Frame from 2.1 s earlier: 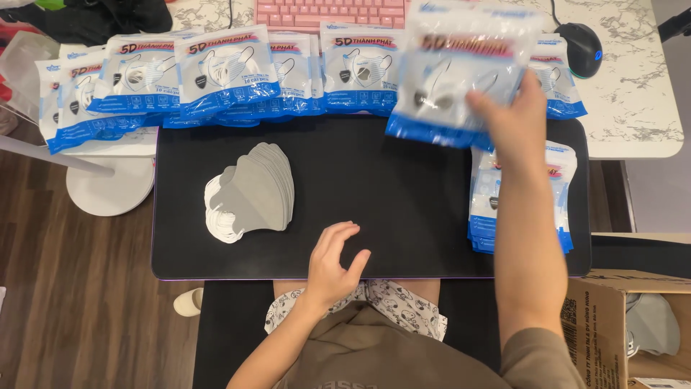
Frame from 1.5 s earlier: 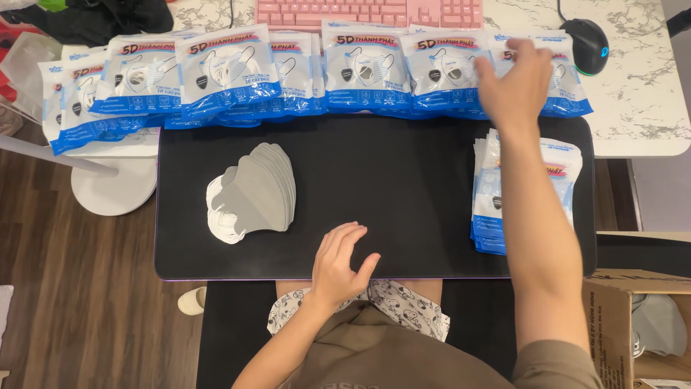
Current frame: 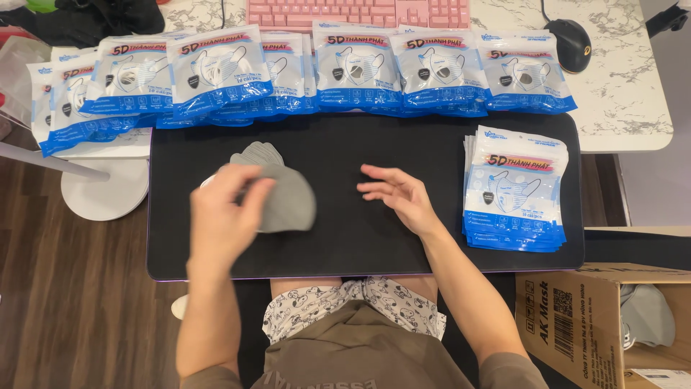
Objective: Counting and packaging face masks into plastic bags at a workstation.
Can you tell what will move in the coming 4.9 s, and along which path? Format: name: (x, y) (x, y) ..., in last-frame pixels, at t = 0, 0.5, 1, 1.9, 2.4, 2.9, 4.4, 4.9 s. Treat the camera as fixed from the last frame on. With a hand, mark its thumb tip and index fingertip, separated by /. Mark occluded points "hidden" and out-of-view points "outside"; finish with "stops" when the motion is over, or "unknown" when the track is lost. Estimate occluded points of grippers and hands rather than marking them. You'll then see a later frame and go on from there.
small bunch of gray face masks: (276, 200) (380, 195) (378, 200) (378, 187) (377, 187) (375, 189) stops
left hand: (270, 179)/(266, 177) (386, 174)/(383, 172) (308, 173)/(300, 159) (241, 182)/(226, 163) (245, 181)/(227, 164) (232, 182)/(225, 187) (378, 174)/(373, 167) (379, 174)/(373, 169)
right hand: (382, 197)/(370, 170) (394, 192)/(378, 171) (384, 188)/(372, 193) (387, 190)/(369, 156) (385, 187)/(367, 162) (384, 188)/(365, 163) (387, 188)/(373, 177) (384, 191)/(374, 183)

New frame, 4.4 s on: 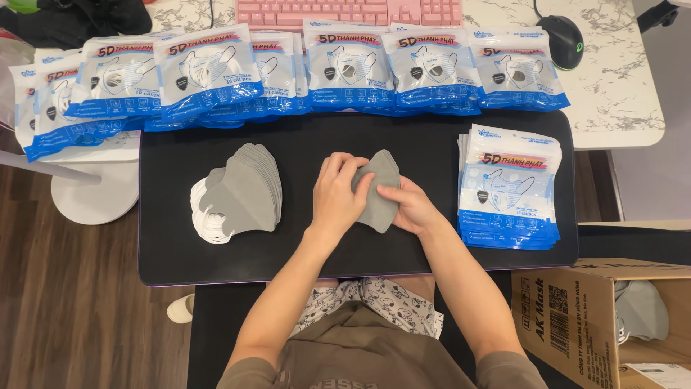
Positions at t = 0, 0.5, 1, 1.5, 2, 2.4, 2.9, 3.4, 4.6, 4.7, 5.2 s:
left hand: (371, 174)/(365, 166) (371, 174)/(366, 168) (370, 175)/(365, 169) (257, 177)/(258, 162) (242, 177)/(224, 168) (235, 179)/(235, 166) (368, 174)/(368, 165) (368, 172)/(366, 164) (238, 168)/(229, 156) (237, 168)/(227, 156) (238, 168)/(227, 162)
right hand: (380, 187)/(366, 176) (377, 190)/(367, 182) (379, 191)/(369, 184) (376, 183)/(367, 172) (376, 185)/(366, 172) (376, 185)/(364, 169) (381, 189)/(373, 179) (377, 190)/(368, 178) (374, 189)/(364, 169) (374, 190)/(364, 169) (370, 179)/(362, 160)

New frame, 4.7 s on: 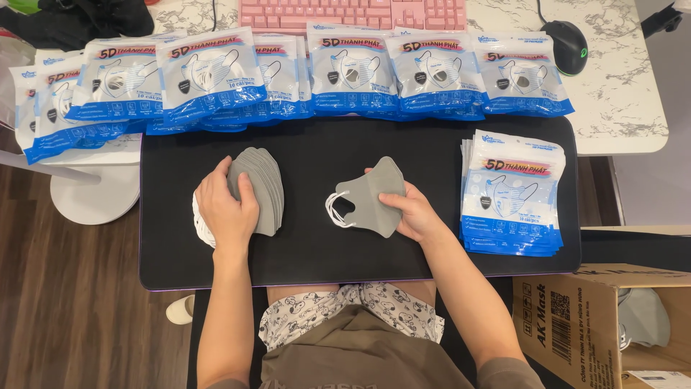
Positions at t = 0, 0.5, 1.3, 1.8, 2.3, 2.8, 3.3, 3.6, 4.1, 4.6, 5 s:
left hand: (240, 174)/(230, 161) (242, 173)/(231, 167) (235, 176)/(227, 167) (229, 178)/(226, 167) (369, 165)/(369, 155) (373, 157)/(370, 150) (259, 159)/(250, 146) (245, 167)/(238, 158) (239, 178)/(236, 158) (242, 178)/(232, 170) (247, 171)/(239, 162)
right hand: (378, 196)/(368, 175) (374, 186)/(366, 166) (373, 185)/(363, 168) (373, 182)/(363, 161) (379, 181)/(372, 171) (376, 181)/(370, 170) (376, 181)/(369, 160) (376, 182)/(367, 158) (376, 180)/(368, 160) (376, 180)/(370, 165) (376, 179)/(371, 165)

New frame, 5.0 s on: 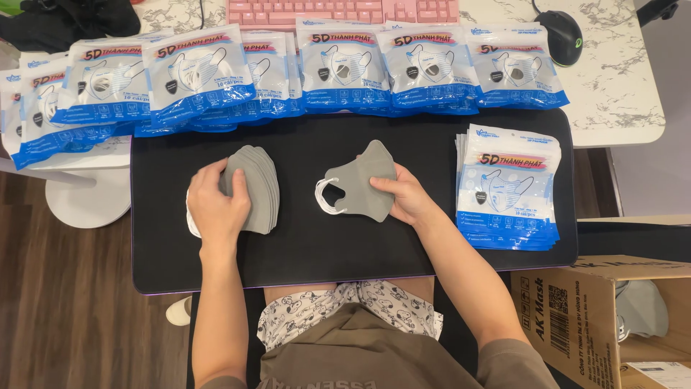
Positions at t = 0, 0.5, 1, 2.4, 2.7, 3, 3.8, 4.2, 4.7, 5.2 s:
left hand: (236, 171)/(228, 163) (230, 166)/(229, 162) (364, 157)/(362, 153) (238, 171)/(228, 166) (232, 172)/(227, 165) (227, 173)/(224, 164) (312, 181)/(305, 167) (367, 156)/(364, 148) (370, 155)/(370, 135) (394, 178)/(381, 147)
right hand: (368, 176)/(362, 163) (366, 176)/(360, 162) (394, 151)/(367, 156) (365, 179)/(361, 164) (365, 179)/(361, 164) (364, 179)/(360, 164) (366, 177)/(361, 163) (393, 149)/(366, 151) (366, 181)/(362, 166) (364, 182)/(361, 166)

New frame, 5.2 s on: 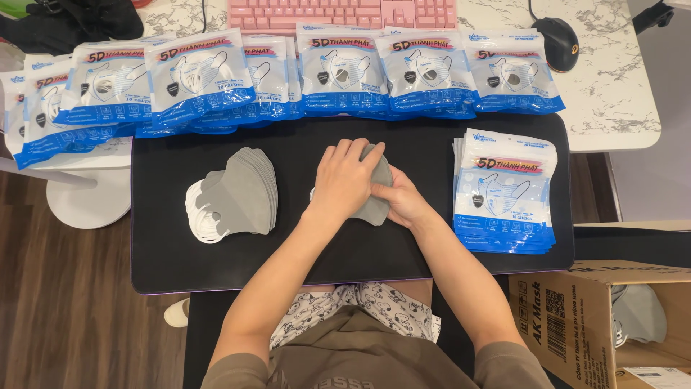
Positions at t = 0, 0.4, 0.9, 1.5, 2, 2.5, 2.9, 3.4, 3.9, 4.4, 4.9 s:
left hand: (391, 180)/(379, 149) (328, 163)/(330, 132) (237, 175)/(229, 150) (238, 174)/(224, 167) (225, 177)/(224, 173) (358, 162)/(358, 155) (358, 159)/(357, 154) (357, 158)/(356, 154) (344, 164)/(337, 152) (228, 170)/(223, 159) (227, 182)/(229, 163)
right hand: (361, 184)/(358, 168) (362, 181)/(360, 164) (364, 183)/(361, 169) (361, 182)/(358, 168) (360, 181)/(358, 169) (374, 167)/(361, 164) (367, 180)/(359, 166) stops

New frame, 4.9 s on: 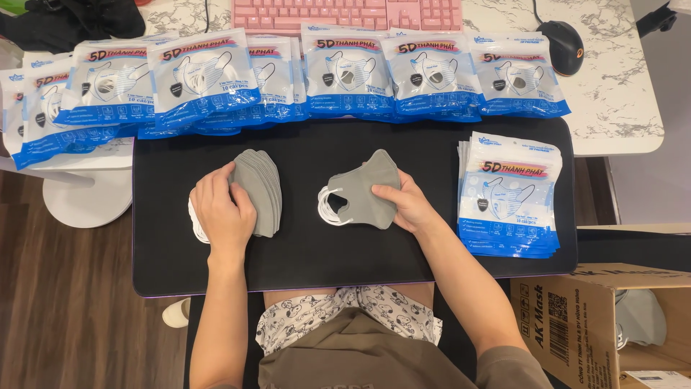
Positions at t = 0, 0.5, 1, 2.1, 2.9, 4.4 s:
left hand: (232, 185)/(233, 166) (231, 185)/(231, 166) (234, 182)/(228, 171) (365, 168)/(365, 160) (362, 171)/(365, 161) (235, 182)/(238, 164)
right hand: (369, 183)/(368, 173) (371, 185)/(367, 176) (369, 181)/(366, 171) (400, 156)/(370, 163) (369, 187)/(368, 173) (371, 188)/(369, 172)

